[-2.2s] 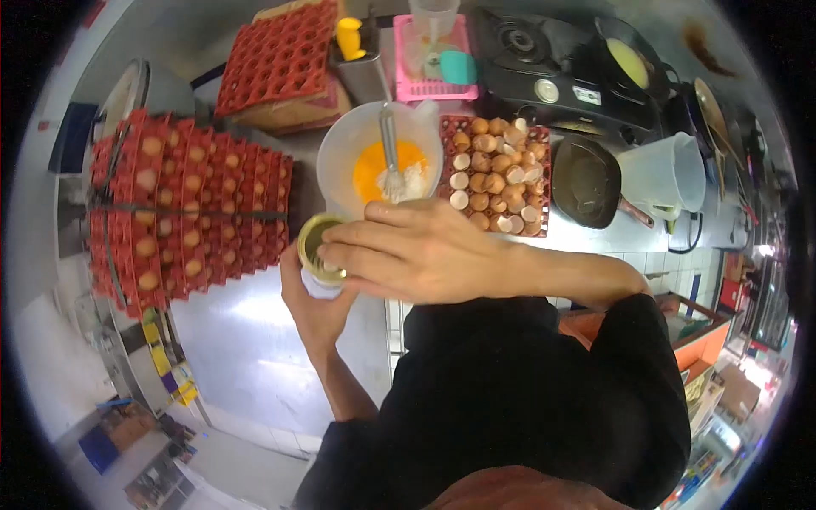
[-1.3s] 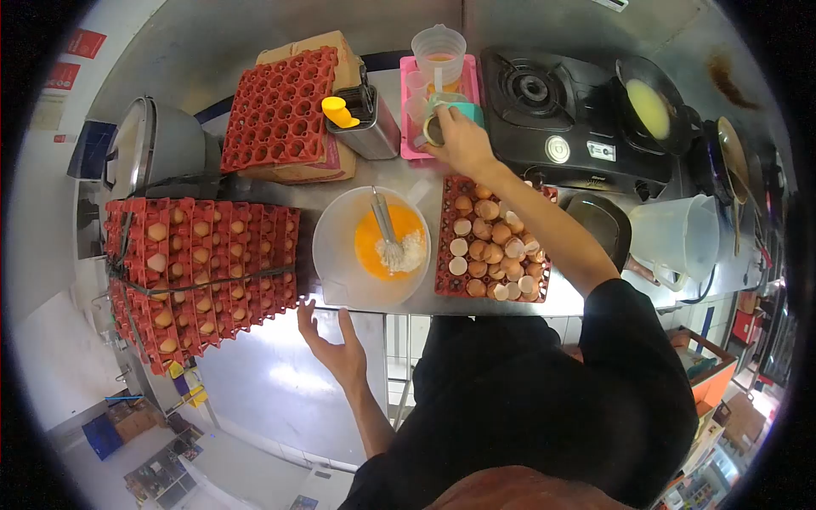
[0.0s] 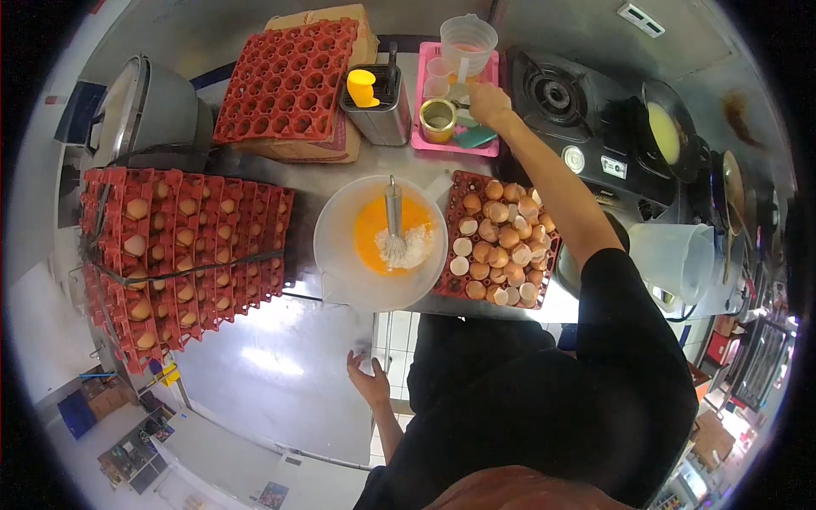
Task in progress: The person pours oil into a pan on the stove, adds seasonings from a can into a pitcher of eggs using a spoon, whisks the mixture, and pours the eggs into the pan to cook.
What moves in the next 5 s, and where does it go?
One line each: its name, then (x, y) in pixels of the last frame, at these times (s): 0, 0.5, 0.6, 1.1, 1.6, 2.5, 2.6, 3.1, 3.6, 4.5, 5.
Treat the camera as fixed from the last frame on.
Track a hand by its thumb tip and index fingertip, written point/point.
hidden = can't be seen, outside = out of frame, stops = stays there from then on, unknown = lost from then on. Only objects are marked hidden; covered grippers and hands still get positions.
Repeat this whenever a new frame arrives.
translucent pitcher of eggs: (381, 242) (381, 242) (381, 242) (381, 242) (381, 242) (381, 242) (381, 242) (381, 242) (409, 249) (392, 298) (351, 319)
metal whisk: (394, 219) (394, 219) (394, 219) (394, 219) (394, 219) (394, 219) (394, 219) (394, 219) (394, 219) (397, 251) (356, 298)
small metal spoon: (464, 102) (469, 99) (474, 101) (468, 112) (456, 127) (488, 92) (494, 90) (425, 191) hidden hidden hidden
left hand: (375, 361)/(350, 351) (375, 357)/(351, 348) (374, 357)/(350, 348) (372, 357)/(351, 348) (360, 399)/(347, 399) (368, 382)/(353, 381) (371, 370)/(357, 367) (491, 294)/(478, 264) (502, 200)/(450, 185) (462, 266)/(457, 255) (344, 363)/(361, 367)
right hand: (475, 100)/(475, 100) (479, 104)/(482, 108) (485, 103)/(487, 108) (509, 128)/(497, 129) (482, 143)/(478, 140) (503, 91)/(502, 97) (518, 96)/(512, 100) (465, 201)/(462, 194) (488, 128)/(494, 122) (556, 363)/(555, 354) (531, 396)/(530, 387)

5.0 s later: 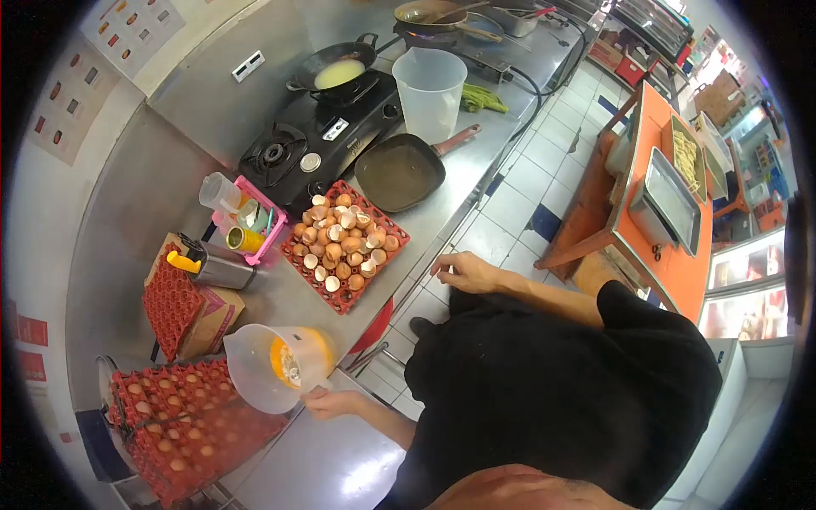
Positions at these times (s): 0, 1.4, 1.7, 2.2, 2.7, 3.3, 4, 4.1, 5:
translucent pitcher of eggs: (278, 366) (604, 84) (602, 59) (604, 42) (608, 45) (604, 43) (607, 46) (609, 49) (596, 24)
metal whisk: (286, 360) (607, 84) (607, 57) (609, 41) (609, 43) (607, 38) (608, 48) (610, 43) (596, 18)
left hand: (299, 396)/(320, 392) (583, 92)/(579, 94) (592, 69)/(581, 65) (596, 50)/(580, 44) (599, 50)/(583, 44) (595, 47)/(582, 41) (600, 47)/(589, 42) (598, 47)/(587, 42) (595, 21)/(584, 17)
right hand: (444, 274)/(438, 272) (613, 74)/(613, 76) (613, 39)/(609, 47) (607, 24)/(611, 35) (610, 24)/(612, 34) (610, 20)/(611, 30) (609, 30)/(610, 38) (609, 23)/(610, 31) (596, 3)/(598, 8)

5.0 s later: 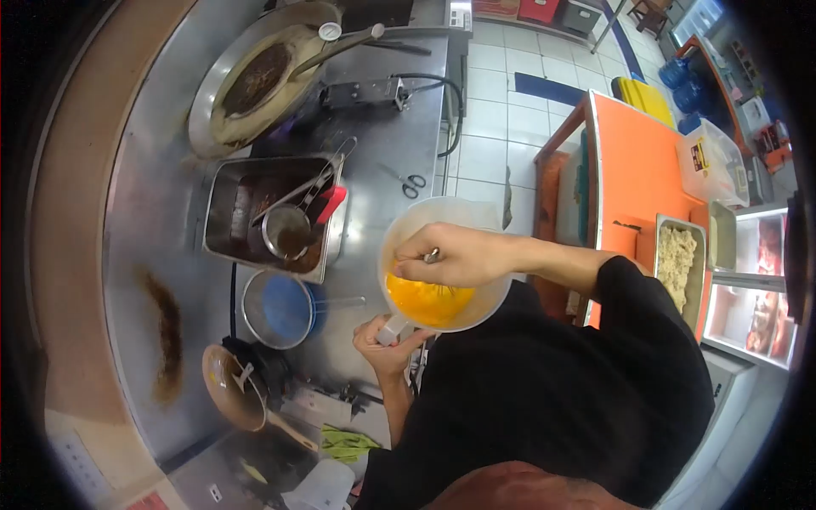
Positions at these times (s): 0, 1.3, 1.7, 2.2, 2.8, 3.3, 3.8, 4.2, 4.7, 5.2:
translucent pitcher of eggs: (444, 268) (411, 136) (402, 151) (400, 155) (400, 185) (397, 194) (402, 229) (416, 349) (413, 443) (373, 455)
metal whisk: (433, 268) (408, 112) (396, 129) (388, 133) (383, 165) (377, 173) (379, 210) (399, 372) (416, 448) (370, 469)
left hand: (429, 328)/(396, 334) (414, 173)/(409, 208) (422, 198)/(407, 218) (420, 198)/(415, 223) (420, 219)/(437, 249) (424, 232)/(434, 258) (439, 277)/(450, 298) (450, 378)/(462, 388) (448, 464)/(464, 461) (403, 484)/(419, 485)
right hand: (403, 268)/(423, 274) (359, 33)/(369, 38) (372, 40)/(364, 48) (346, 32)/(347, 45) (397, 87)/(402, 88) (396, 86)/(398, 95) (366, 167)/(351, 168) (387, 360)/(367, 370) (400, 459)/(415, 439) (358, 471)/(364, 466)

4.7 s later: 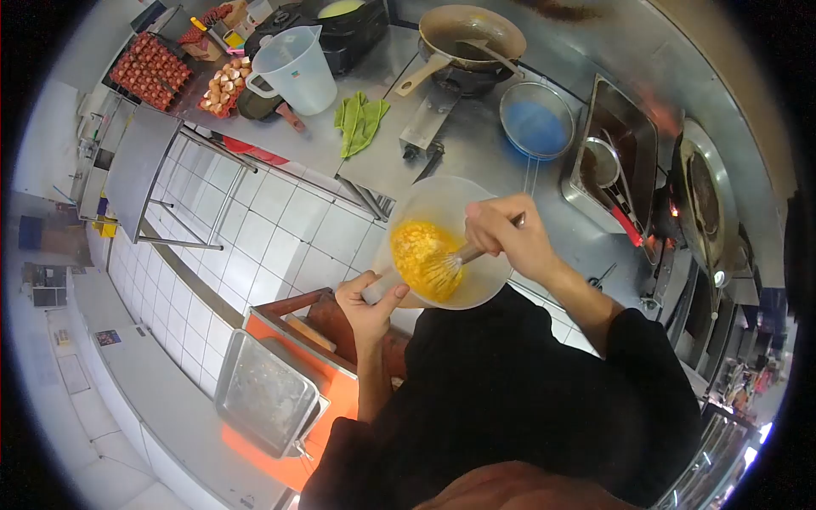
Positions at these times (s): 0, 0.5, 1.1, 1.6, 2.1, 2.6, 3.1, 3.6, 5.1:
translucent pitcher of eggs: (446, 245) (432, 183) (425, 167) (394, 185) (380, 173) (358, 154) (348, 160) (344, 151) (355, 168)
metal whisk: (462, 256) (428, 176) (410, 134) (387, 156) (347, 161) (361, 132) (337, 139) (334, 108) (317, 148)
left hand: (404, 280)/(387, 294) (374, 205)/(359, 223) (365, 130)/(354, 137) (359, 134)/(345, 136) (345, 124)/(333, 126) (327, 121)/(316, 121) (317, 132)/(312, 121) (307, 117)/(309, 113) (313, 116)/(307, 118)
right hand: (451, 231)/(472, 258) (431, 159)/(428, 168) (407, 117)/(428, 133) (382, 142)/(393, 173) (360, 151)/(360, 170) (366, 126)/(361, 144) (350, 134)/(349, 151) (339, 97)/(343, 114) (309, 135)/(322, 157)

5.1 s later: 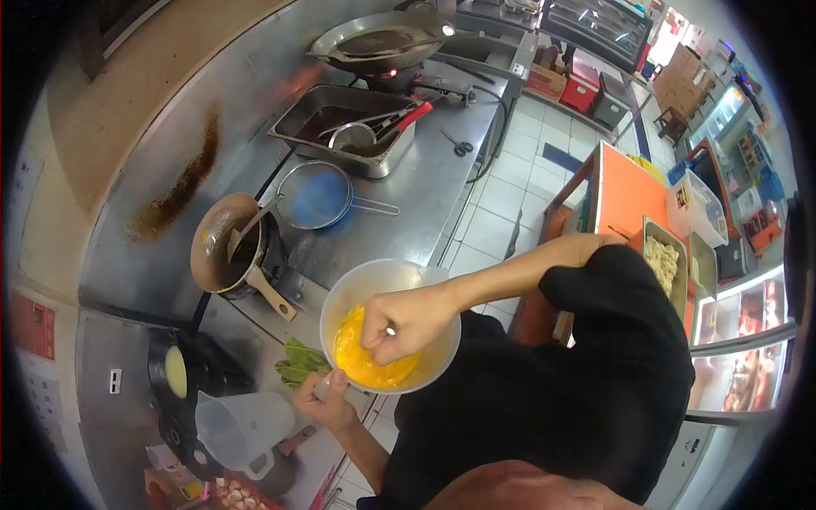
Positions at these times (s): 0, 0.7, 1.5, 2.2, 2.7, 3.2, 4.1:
translucent pitcher of eggs: (388, 328) (385, 329) (366, 351) (360, 351) (354, 348) (313, 340) (262, 344)
metal whisk: (388, 337) (365, 345) (338, 351) (337, 359) (328, 363) (278, 344) (257, 329)
left hand: (329, 370)/(328, 381) (335, 367)/(323, 375) (327, 386)/(319, 394) (323, 385)/(317, 397) (311, 384)/(309, 397) (295, 390)/(293, 402) (236, 358)/(250, 376)
right hand: (373, 346)/(398, 331) (349, 321)/(380, 308) (308, 348)/(331, 349) (322, 326)/(347, 340) (298, 331)/(335, 341) (249, 322)/(274, 319) (216, 305)/(231, 297)

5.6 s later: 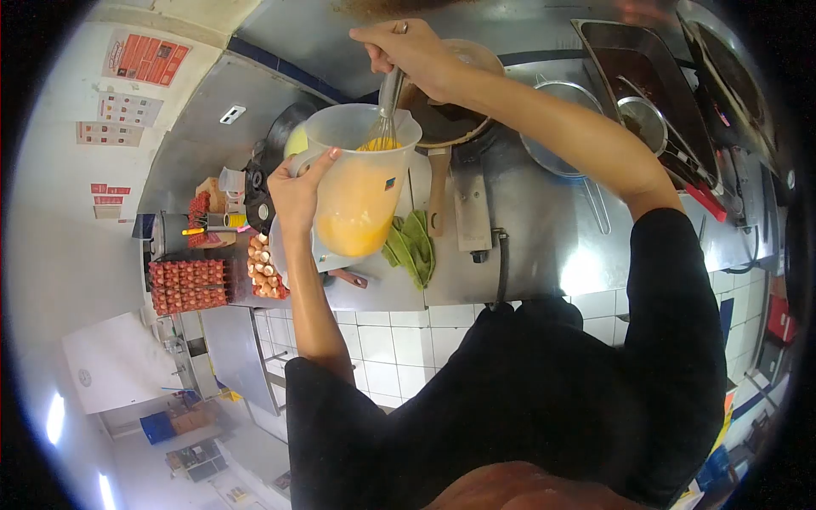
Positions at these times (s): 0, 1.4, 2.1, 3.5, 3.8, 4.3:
translucent pitcher of eggs: (360, 178) (367, 156) (353, 125) (371, 90) stops
metal whisk: (389, 99) (447, 56) (474, 55) (510, 57) (498, 61) (492, 62)
left hand: (334, 153)/(325, 156) (362, 117)/(342, 119) (351, 114)/(336, 108) (344, 110)/(324, 90) (350, 105)/(330, 86) (354, 107)/(333, 87)
right hand: (352, 34)/(375, 58) outside/(487, 4) (531, 5)/(528, 22) (557, 21)/(549, 41) (559, 25)/(553, 41) (560, 27)/(555, 43)

